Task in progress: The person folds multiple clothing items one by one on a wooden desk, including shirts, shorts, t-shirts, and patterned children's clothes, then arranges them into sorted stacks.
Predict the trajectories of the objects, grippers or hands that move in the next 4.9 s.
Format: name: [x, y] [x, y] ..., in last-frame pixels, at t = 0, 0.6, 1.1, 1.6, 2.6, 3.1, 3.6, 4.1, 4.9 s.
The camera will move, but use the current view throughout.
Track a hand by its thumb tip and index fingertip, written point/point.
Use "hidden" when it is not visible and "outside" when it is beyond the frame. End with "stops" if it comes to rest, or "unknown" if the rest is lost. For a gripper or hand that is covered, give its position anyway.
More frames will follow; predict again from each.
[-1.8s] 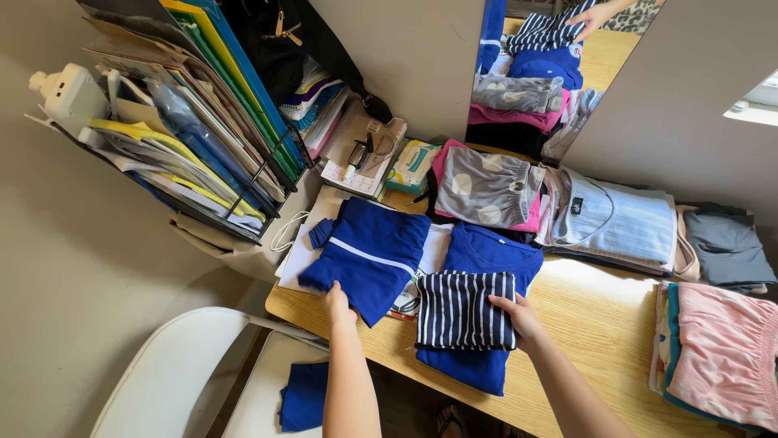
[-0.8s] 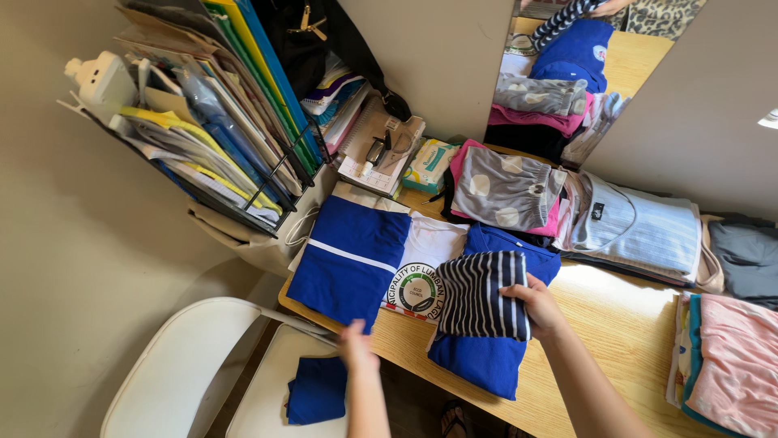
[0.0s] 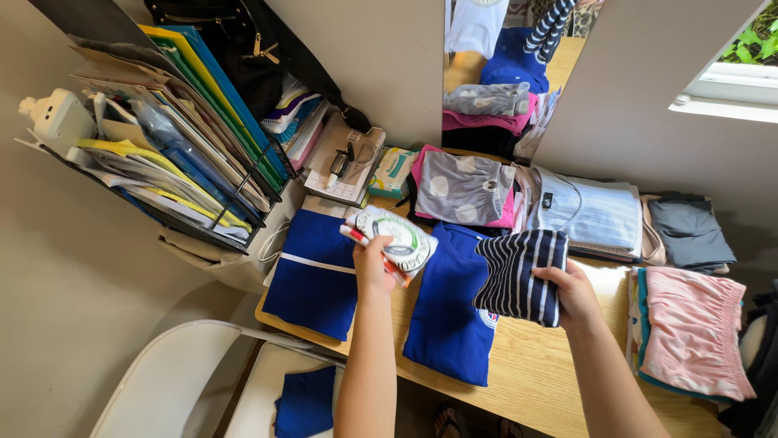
navy and white striped tank top: [523, 276] [577, 283] [471, 329] [546, 277] [498, 239] [478, 309] [459, 289] [451, 317] [451, 310]
white T-shirt with round seal logo: [391, 238] [469, 311] [494, 366] [553, 334] [558, 412] [558, 412] [558, 412] [558, 412] hidden
white shirt with colorful letters: hidden hidden hidden [419, 352] [436, 305] [423, 306] hidden hidden hidden
left hand: [388, 238]/[383, 221] [429, 327]/[425, 303] [422, 350]/[438, 335] [396, 349]/[403, 327] [425, 306]/[426, 295] [442, 298]/[441, 281] [412, 326]/[413, 305] [408, 351]/[390, 346] [672, 392]/[682, 374]
right hand: [538, 271]/[535, 259] [576, 276]/[580, 254] [446, 386]/[445, 327] [527, 274]/[518, 253] [489, 269]/[484, 258] [484, 387]/[467, 349] [499, 250]/[478, 249] [483, 299]/[492, 285] [729, 367]/[753, 352]

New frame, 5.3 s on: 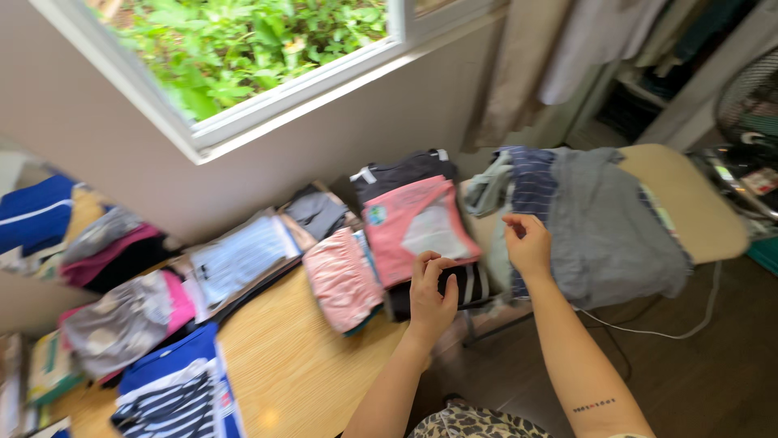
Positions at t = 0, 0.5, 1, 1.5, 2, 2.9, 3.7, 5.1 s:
gray tank top: [611, 229] [594, 224] [577, 214] [501, 291] [394, 427] outside outside [328, 400]
left hand: [452, 276]/[451, 264] [542, 286]/[542, 266] [526, 230]/[528, 236] [450, 284]/[456, 270] [328, 403]/[333, 378] outside/[284, 426] [289, 435]/[317, 394] [246, 421]/[239, 423]
right hand: [507, 226]/[506, 217] [542, 262]/[550, 265] [551, 273]/[558, 246] [516, 263]/[509, 264] [400, 388]/[394, 364] [360, 419]/[344, 393] [356, 356]/[341, 338] [333, 295]/[344, 303]

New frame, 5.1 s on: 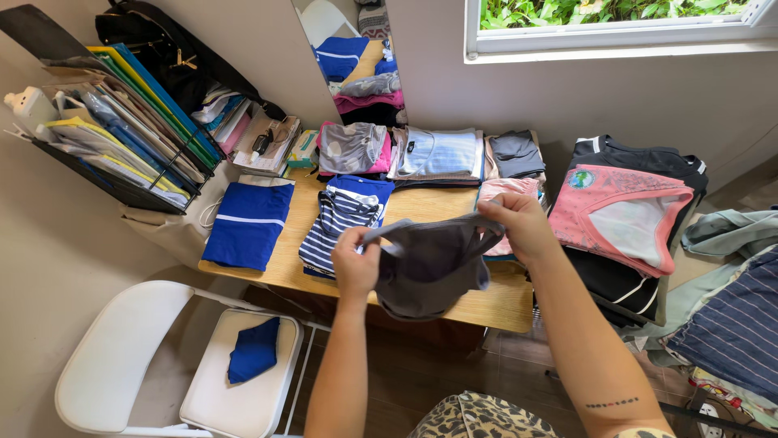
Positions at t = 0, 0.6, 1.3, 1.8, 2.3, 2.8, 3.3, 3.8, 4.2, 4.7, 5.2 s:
gray tank top: [429, 265] [459, 277] [429, 266] [435, 280] [422, 274] [389, 273] [359, 403] outside outside outside [361, 426]
left hand: [378, 236]/[373, 234] [397, 259]/[399, 268] [386, 238]/[374, 217] [392, 273]/[386, 262] [377, 253]/[376, 249] [298, 299]/[293, 295] [221, 433]/[212, 427] outside outside outside outside
right hand: [483, 205]/[486, 217] [519, 186]/[505, 178] [448, 224]/[443, 188] [451, 264]/[448, 253] [439, 233]/[436, 234] [483, 226]/[486, 229] [437, 309]/[434, 298] [429, 357]/[426, 346] [415, 324]/[398, 326] [462, 373]/[448, 375] [444, 332]/[441, 330]

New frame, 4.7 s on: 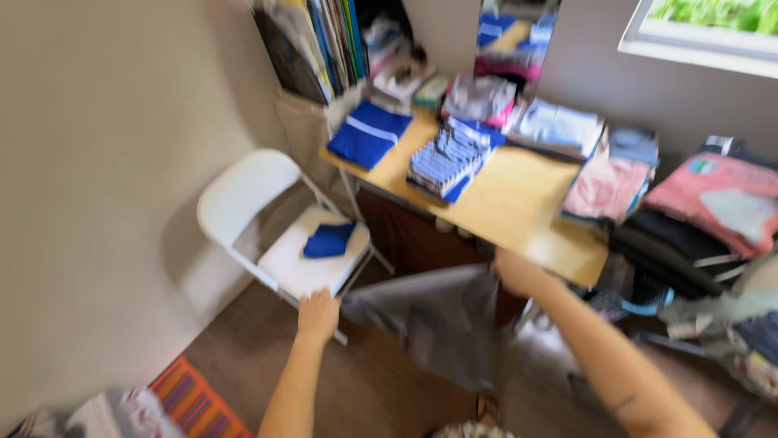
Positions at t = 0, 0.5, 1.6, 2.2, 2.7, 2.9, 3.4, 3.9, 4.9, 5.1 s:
gray tank top: [438, 319] [427, 264] [467, 259] [504, 232] [485, 245] [475, 221] [461, 160] [447, 159] [471, 150] [491, 132]
left hand: [333, 311]/[337, 312] [335, 271]/[336, 268] [360, 268]/[361, 265] [480, 225]/[478, 194] [488, 177]/[487, 181] [431, 151]/[433, 152] [395, 106]/[400, 111] [412, 103]/[415, 107] [413, 102]/[416, 103] [415, 91]/[415, 93]
right hand: [510, 279]/[495, 280] [515, 230]/[512, 229] [545, 226]/[540, 219] [475, 209]/[475, 193] [513, 250]/[503, 237] [535, 236]/[533, 227] [554, 166]/[553, 164] [541, 178]/[537, 179] [573, 159]/[572, 153] [583, 129]/[589, 116]

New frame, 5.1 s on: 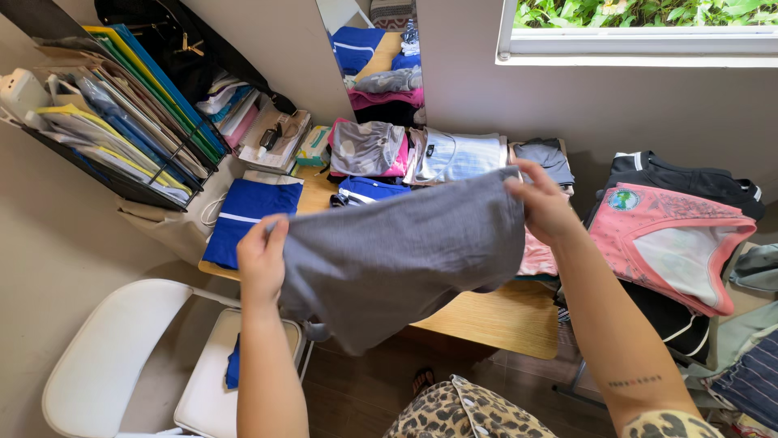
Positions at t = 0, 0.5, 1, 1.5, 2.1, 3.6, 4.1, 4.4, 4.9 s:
gray tank top: [399, 255] [395, 221] [363, 162] [373, 228] [373, 250] [374, 254] stops
left hand: [284, 221]/[287, 219] [284, 221]/[287, 216] [268, 150]/[280, 116] [297, 260]/[317, 236] [301, 287]/[319, 270] [316, 213]/[320, 209] [313, 238]/[317, 239] [310, 244]/[314, 239] [290, 249]/[298, 237]
right hand: [505, 198]/[506, 178] [528, 179]/[523, 177] [469, 129]/[466, 108] [462, 243]/[447, 216] [457, 285]/[441, 260] [447, 206]/[442, 211] [434, 233]/[436, 211] [437, 237]/[434, 226] [445, 241]/[440, 240]

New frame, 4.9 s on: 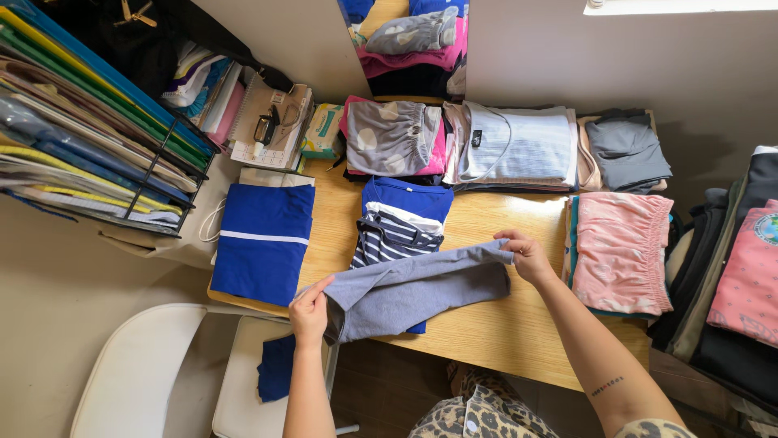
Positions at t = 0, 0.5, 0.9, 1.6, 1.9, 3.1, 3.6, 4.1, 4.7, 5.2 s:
gray tank top: [416, 290] [414, 291] [414, 289] [420, 271] [451, 233] [386, 269] [317, 344] [383, 262] [387, 263] [396, 253]
left hand: [319, 292]/[328, 277] [348, 306]/[332, 282] [350, 312]/[335, 278] [348, 311]/[325, 276] [378, 284]/[355, 250] [337, 291]/[344, 273] [300, 324]/[309, 292] [354, 303]/[351, 292] [378, 310]/[357, 310] [415, 301]/[386, 274]
right hand: [505, 254]/[500, 254] [507, 254]/[496, 251] [495, 258]/[489, 239] [503, 236]/[511, 199] [537, 184]/[527, 151] [397, 258]/[402, 246] [332, 288]/[339, 237] [389, 221]/[392, 204] [392, 242]/[414, 219] [393, 273]/[391, 237]

